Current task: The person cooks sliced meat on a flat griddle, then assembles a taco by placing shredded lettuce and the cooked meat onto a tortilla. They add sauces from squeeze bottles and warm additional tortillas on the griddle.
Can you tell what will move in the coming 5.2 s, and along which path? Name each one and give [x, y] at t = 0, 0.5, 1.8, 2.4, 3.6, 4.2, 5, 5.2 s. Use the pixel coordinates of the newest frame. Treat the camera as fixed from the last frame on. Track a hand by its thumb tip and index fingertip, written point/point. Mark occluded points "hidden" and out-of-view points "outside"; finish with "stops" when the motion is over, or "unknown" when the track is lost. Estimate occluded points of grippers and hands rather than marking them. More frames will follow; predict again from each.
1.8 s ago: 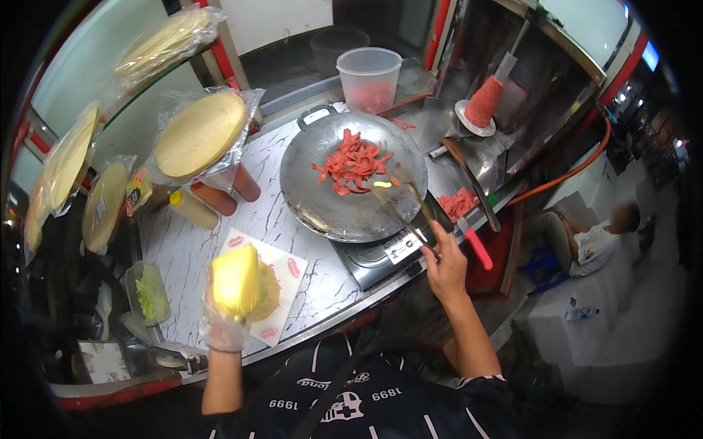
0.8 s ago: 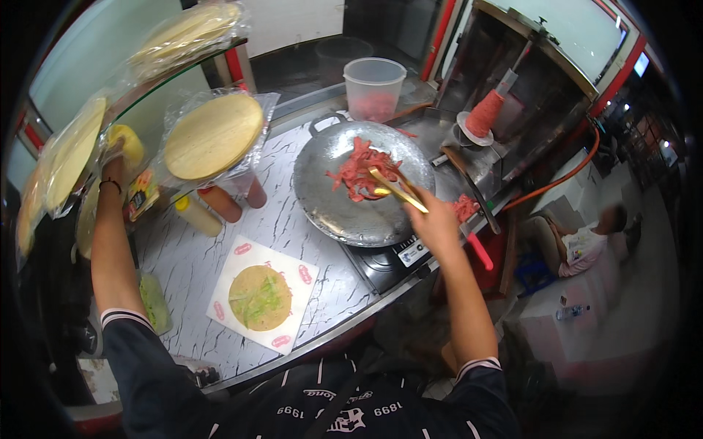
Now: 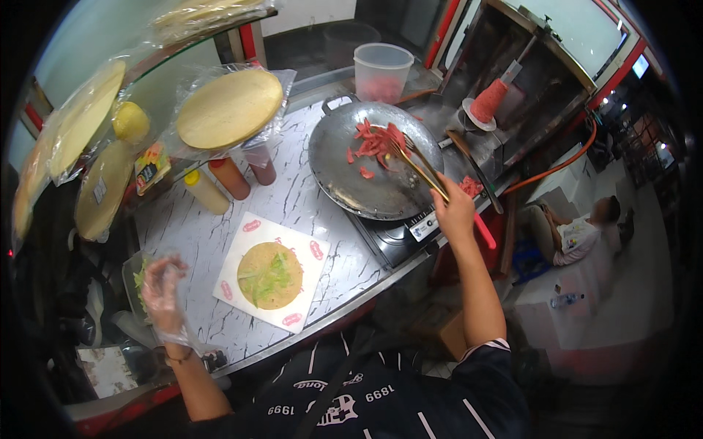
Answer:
gold metal tongs: [418, 167] [415, 174] [393, 153] [421, 153] [404, 162] [387, 166] [428, 154] [393, 178]
left hand: [169, 271]/[165, 259] [206, 301]/[203, 292] [281, 384]/[286, 381] [269, 378]/[273, 376] [278, 372]/[278, 364] [264, 380]/[269, 376] [263, 376]/[266, 374] [272, 376]/[275, 374]
right hand: [435, 191]/[441, 174] [429, 189]/[430, 173] [414, 168]/[414, 147] [436, 169]/[438, 154] [433, 170]/[429, 155] [421, 177]/[419, 160] [443, 170]/[444, 154] [424, 186]/[422, 165]

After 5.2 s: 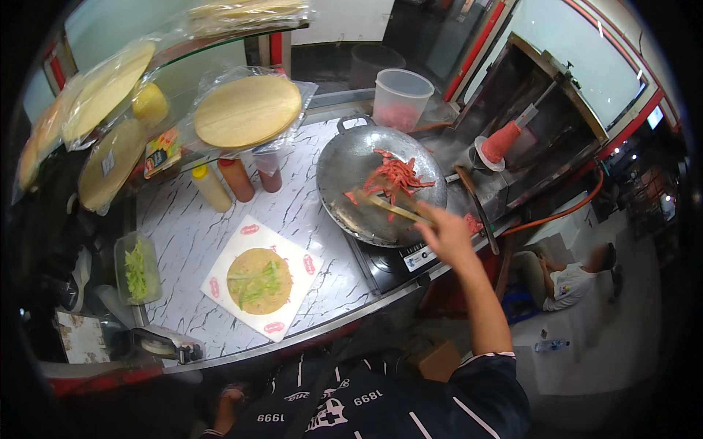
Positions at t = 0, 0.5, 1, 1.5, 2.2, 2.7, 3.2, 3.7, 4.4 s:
gold metal tongs: [395, 205] [428, 181] [437, 216] [437, 180] [417, 191] [397, 197] [438, 189] [415, 204] [405, 176]
bunch of red sliced meat: [395, 177] [396, 175] [394, 174] [391, 175] [386, 178] [391, 182] [395, 176] [377, 172] [382, 176]
left hand: [245, 378]/[248, 378] [260, 385]/[260, 382] [249, 392]/[249, 388] [236, 388]/[236, 383] [246, 390]/[246, 382] [242, 397]/[243, 392] [239, 386]/[241, 379] [258, 390]/[258, 381] [245, 389]/[246, 378]
right hand: [425, 217]/[426, 197] [443, 205]/[442, 189] [452, 228]/[453, 211] [448, 202]/[450, 186] [441, 205]/[439, 188] [423, 214]/[423, 196] [454, 214]/[456, 197] [444, 207]/[442, 189] [424, 197]/[424, 178]

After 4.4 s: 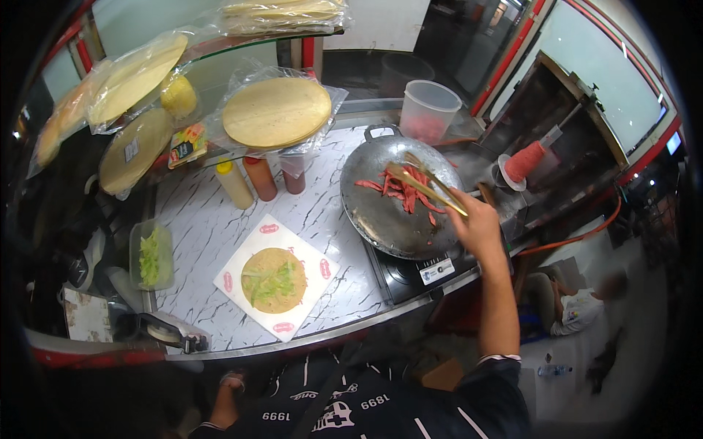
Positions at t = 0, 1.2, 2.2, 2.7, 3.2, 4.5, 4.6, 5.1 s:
gold metal tongs: [428, 189] [451, 196] [454, 200] [448, 225] [441, 202] [449, 229] [457, 221] [443, 203]
bunch of red sliced meat: [405, 188] [408, 189] [423, 190] [405, 188] [404, 187] [413, 196] stops
left hand: [245, 384]/[247, 373] [255, 384]/[257, 376] [234, 377]/[236, 371] [247, 385]/[250, 379] [247, 381]/[249, 374] [243, 395]/[246, 386] [243, 394]/[246, 385] [267, 382]/[271, 375]
right hand: [445, 212]/[447, 193] [459, 217]/[462, 200] [461, 220]/[465, 205] [464, 245]/[466, 226] [462, 217]/[462, 200] [464, 251]/[466, 236] [466, 242]/[468, 228] [466, 216]/[464, 201]

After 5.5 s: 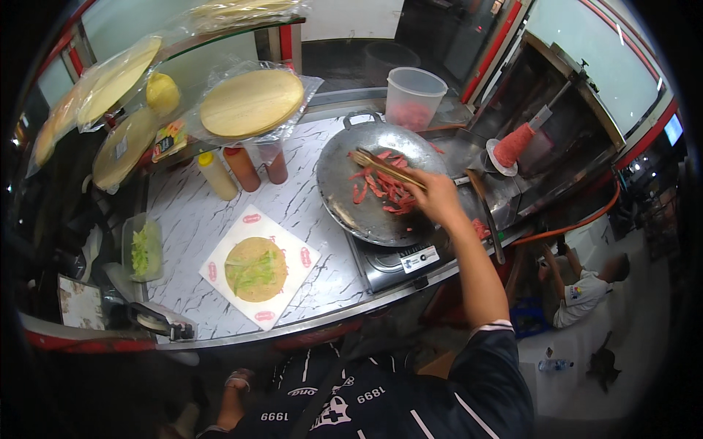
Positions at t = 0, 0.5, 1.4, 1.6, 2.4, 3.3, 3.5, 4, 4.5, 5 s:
gold metal tongs: [390, 170] [425, 193] [431, 187] [421, 189] [441, 203] [423, 183] [432, 164] [419, 184] [439, 227] [435, 173]
bunch of red sliced meat: [386, 182] [398, 196] [400, 182] [396, 184] [384, 172] [387, 172] [392, 177] [393, 179] [398, 176] [381, 174]
left hand: [251, 384]/[255, 375] [231, 378]/[234, 371] [235, 371]/[236, 364] [240, 374]/[242, 358] [250, 373]/[252, 367] [237, 374]/[239, 365] [249, 386]/[252, 374] [244, 377]/[248, 369] [228, 377]/[234, 366] [244, 375]/[246, 369]
right hand: [408, 185]/[406, 173] [438, 215]/[444, 198] [440, 205]/[444, 189] [438, 203]/[439, 188] [458, 225]/[457, 207] [442, 194]/[442, 176] [449, 187]/[448, 171] [428, 201]/[431, 187] [449, 242]/[455, 224] [446, 190]/[448, 172]

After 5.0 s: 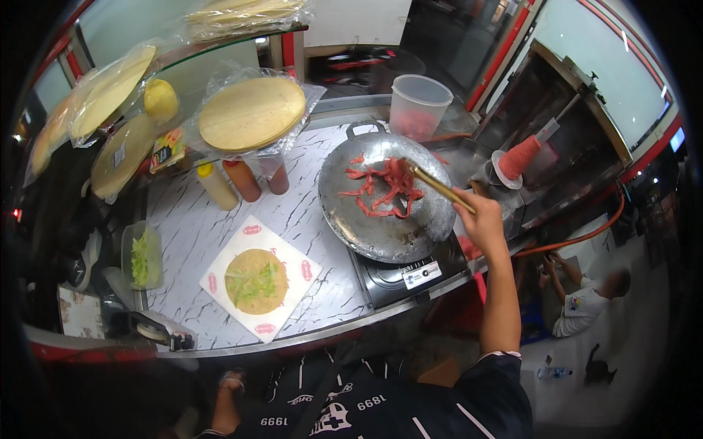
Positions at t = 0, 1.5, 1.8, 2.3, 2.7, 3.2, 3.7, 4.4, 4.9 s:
gold metal tongs: [439, 187] [413, 231] [428, 249] [433, 188] [422, 179] [393, 219] [428, 209] [431, 193] [430, 235]
right hand: [450, 204]/[453, 186] [426, 249]/[434, 233] [434, 270]/[444, 253] [440, 205]/[441, 189] [439, 198]/[440, 183] [412, 244]/[414, 227] [428, 240]/[435, 223] [447, 222]/[450, 200] [447, 257]/[447, 237]

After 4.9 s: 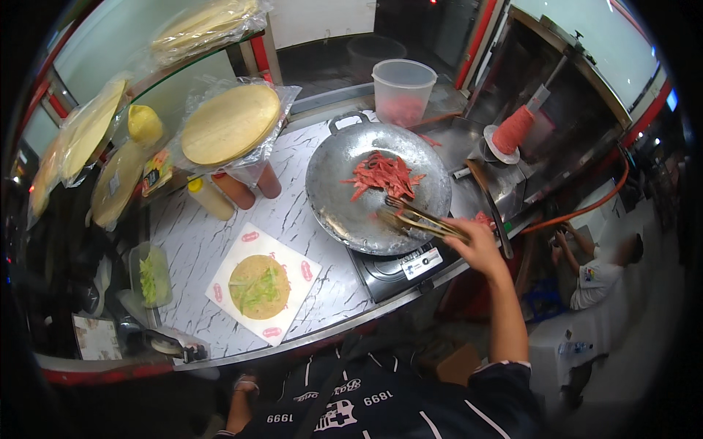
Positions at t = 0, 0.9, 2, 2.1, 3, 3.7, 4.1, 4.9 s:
gold metal tongs: [426, 222] [430, 198] [426, 194] [443, 177] [423, 209] [408, 184] [470, 239] [436, 177]
left hand: [256, 380]/[256, 375] [250, 379]/[250, 371] [249, 378]/[249, 371] [249, 379]/[250, 372] [261, 382]/[262, 373] [253, 387]/[257, 379] [246, 385]/[249, 376] [272, 392]/[271, 381]
right hand: [446, 242]/[444, 222] [444, 217]/[446, 196] [447, 205]/[447, 188] [447, 200]/[448, 184] [453, 229]/[452, 210] [427, 207]/[428, 181] [478, 253]/[481, 233] [450, 195]/[451, 175]

